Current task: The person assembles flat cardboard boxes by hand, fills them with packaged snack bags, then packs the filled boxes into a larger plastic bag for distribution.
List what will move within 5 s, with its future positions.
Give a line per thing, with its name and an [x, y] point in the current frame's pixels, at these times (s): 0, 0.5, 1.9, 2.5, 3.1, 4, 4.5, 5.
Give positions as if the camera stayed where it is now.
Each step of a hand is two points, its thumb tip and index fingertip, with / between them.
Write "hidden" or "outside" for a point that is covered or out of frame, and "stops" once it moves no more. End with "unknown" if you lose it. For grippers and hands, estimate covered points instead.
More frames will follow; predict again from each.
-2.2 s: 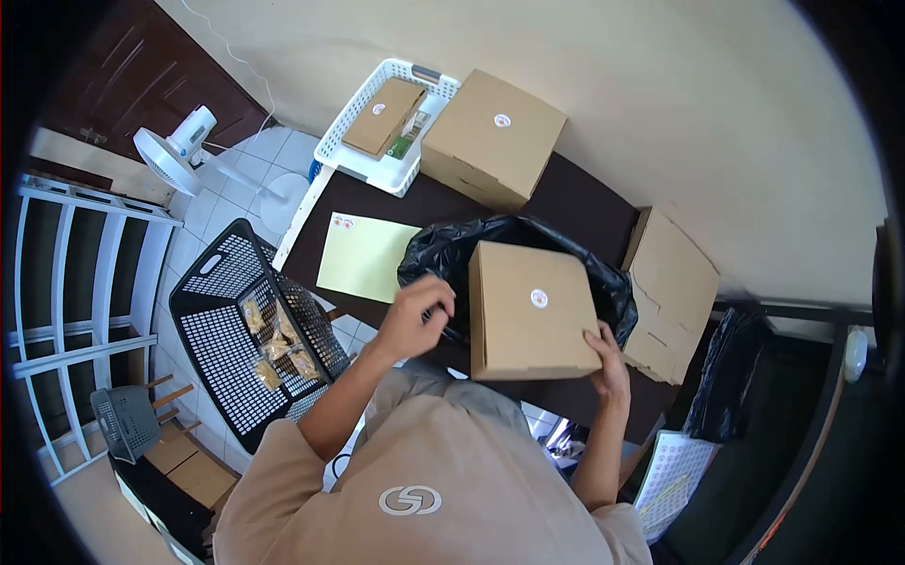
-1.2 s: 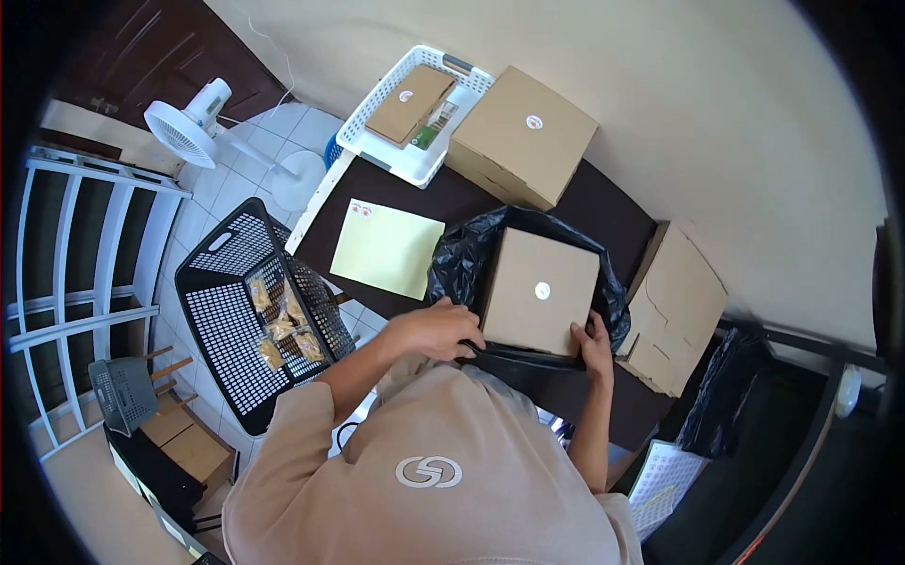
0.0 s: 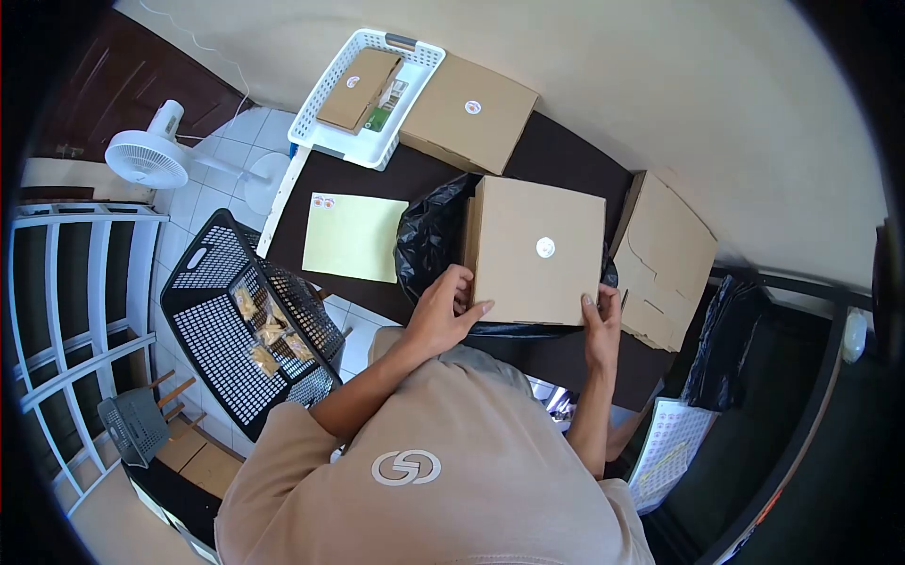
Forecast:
square cardboard box: [539, 251] [523, 255] [488, 216] [488, 216] [488, 216] hidden hidden hidden
square cardboard box: [468, 116] [468, 116] [474, 108] [586, 187] [543, 267] [541, 316] stops
small flat cardboard box: [358, 89] [358, 89] [358, 89] [361, 83] [375, 88] [546, 261] stops
black plastic bag: [452, 251] [452, 251] [452, 251] [452, 251] [452, 251] [452, 251] [452, 251] [516, 280]
left hand: [488, 302]/[471, 280] [470, 293]/[460, 276] [457, 129]/[428, 148] [360, 100]/[346, 93] [384, 127]/[358, 92] [499, 308]/[539, 255] [532, 295]/[543, 244] [414, 227]/[389, 210]
right hand: [586, 295]/[591, 287] [572, 301]/[578, 296] [509, 141]/[525, 149] [638, 227]/[648, 215] [593, 282]/[601, 267] [569, 268]/[594, 232] [551, 267]/[577, 228] [622, 267]/[629, 268]

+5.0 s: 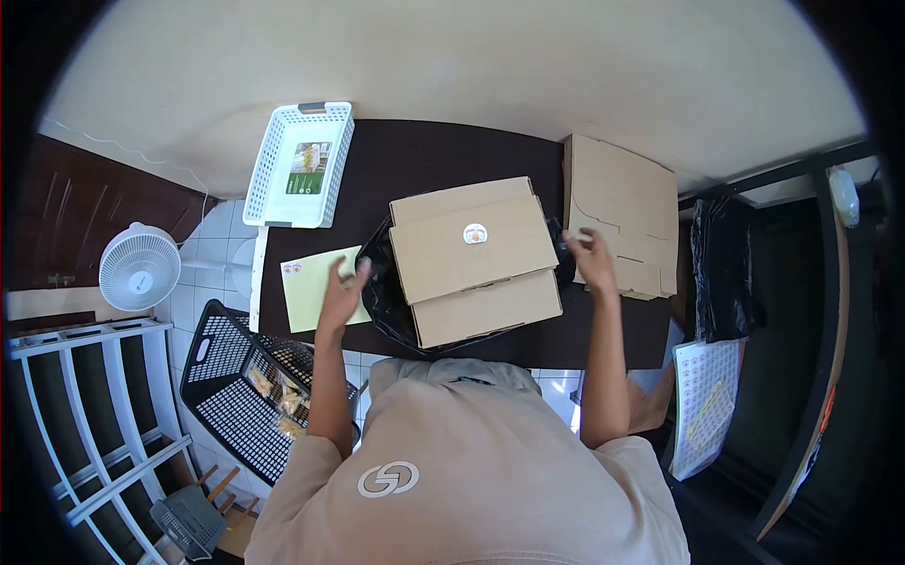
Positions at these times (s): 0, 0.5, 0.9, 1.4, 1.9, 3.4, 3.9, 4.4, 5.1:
black plastic bag: [467, 280] [464, 272] [471, 289] [462, 275] [464, 288] [398, 309] stops
left hand: [363, 264]/[343, 257] [356, 255]/[367, 245] [366, 316]/[375, 294] [315, 230]/[334, 233] [299, 230]/[286, 212] [297, 274]/[289, 270] stops
right hand: [567, 231]/[581, 230] [566, 220]/[560, 218] [592, 275]/[578, 261] [609, 202]/[595, 206] [664, 201]/[663, 184] [663, 241]/[651, 234] [643, 258]/[633, 252] [636, 269]/[625, 263] [639, 269]/[629, 262]

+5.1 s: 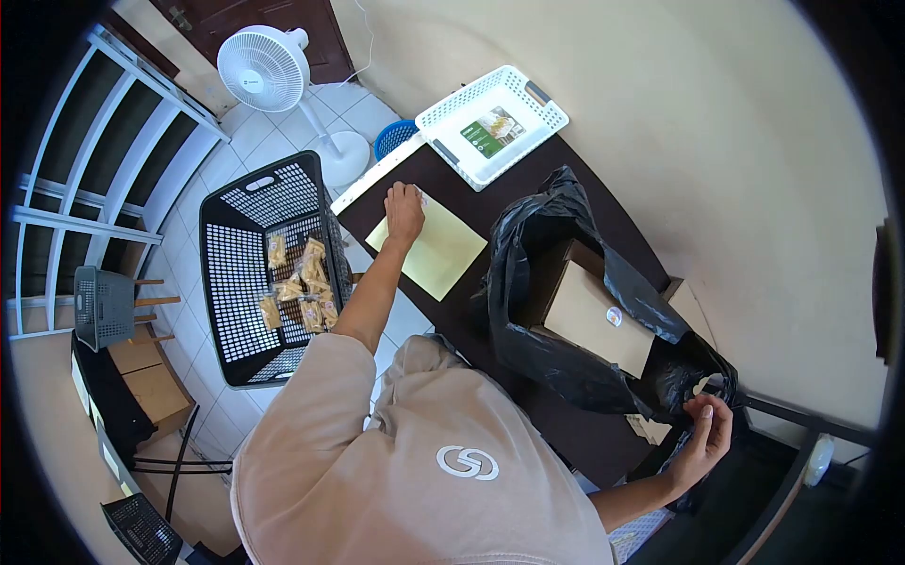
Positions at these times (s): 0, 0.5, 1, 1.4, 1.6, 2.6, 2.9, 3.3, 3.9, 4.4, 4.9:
black plastic bag: [585, 322] [585, 323] [584, 324] [585, 325] [585, 325] [595, 331] [590, 328] [590, 320] [609, 334] [621, 330] [621, 337]
yellow sticker sheet: [430, 243] [418, 246] [414, 247] [402, 246] [399, 246] [411, 249] stops
round sticker: hidden hidden hidden hidden hidden [395, 153] [470, 172] [643, 353] [612, 325] [635, 340] [627, 322]
left hand: [418, 195]/[417, 194] [421, 206]/[419, 198] [421, 203]/[421, 201] [420, 207]/[422, 206] [421, 207]/[421, 207] [385, 154]/[386, 152] [447, 212]/[447, 162] [597, 409]/[637, 352] [586, 359]/[606, 320] [610, 340]/[634, 332] [609, 319]/[627, 314]
right hand: [710, 406]/[706, 398] [706, 401]/[703, 392] [706, 405]/[702, 396] [701, 397]/[699, 387] [700, 399]/[697, 388] [692, 382]/[700, 375] [655, 341]/[666, 319] [653, 326]/[658, 305] [656, 307]/[658, 290] [632, 337]/[633, 326] [637, 342]/[644, 332]

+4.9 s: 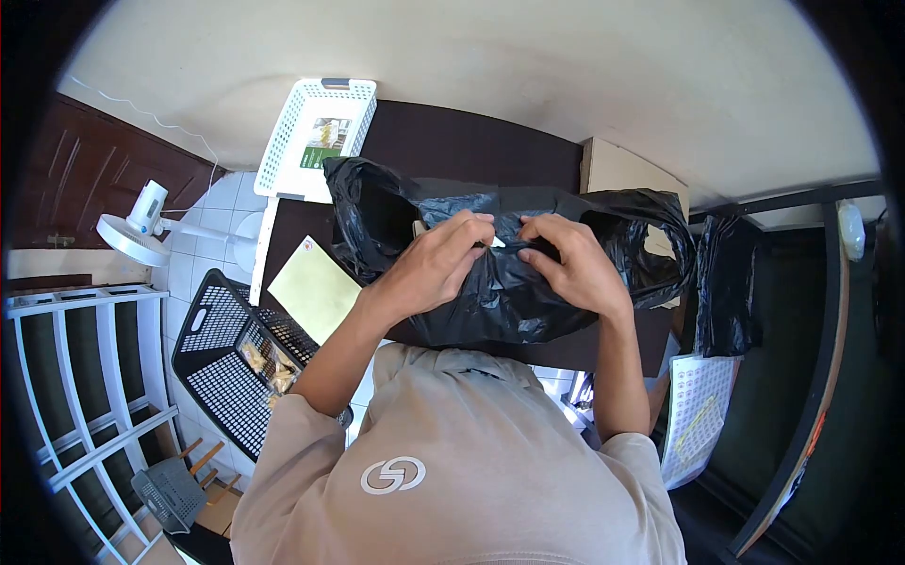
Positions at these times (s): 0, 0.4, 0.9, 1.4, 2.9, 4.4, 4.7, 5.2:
round sticker: [496, 243] [481, 235] [469, 226] [472, 215] [521, 182] [493, 222] stops
left hand: [477, 252]/[485, 238] [473, 247]/[479, 226] [464, 233]/[464, 219] [467, 233]/[466, 208] [482, 220]/[480, 191] [471, 240]/[483, 226] [473, 252]/[485, 230] [474, 256]/[489, 233]
right hand: [525, 254]/[528, 238] [520, 233]/[527, 223] [518, 229]/[527, 219] [524, 230]/[523, 216] [527, 192]/[532, 192] [496, 221]/[510, 192] [499, 223]/[514, 195] [494, 216]/[510, 201]

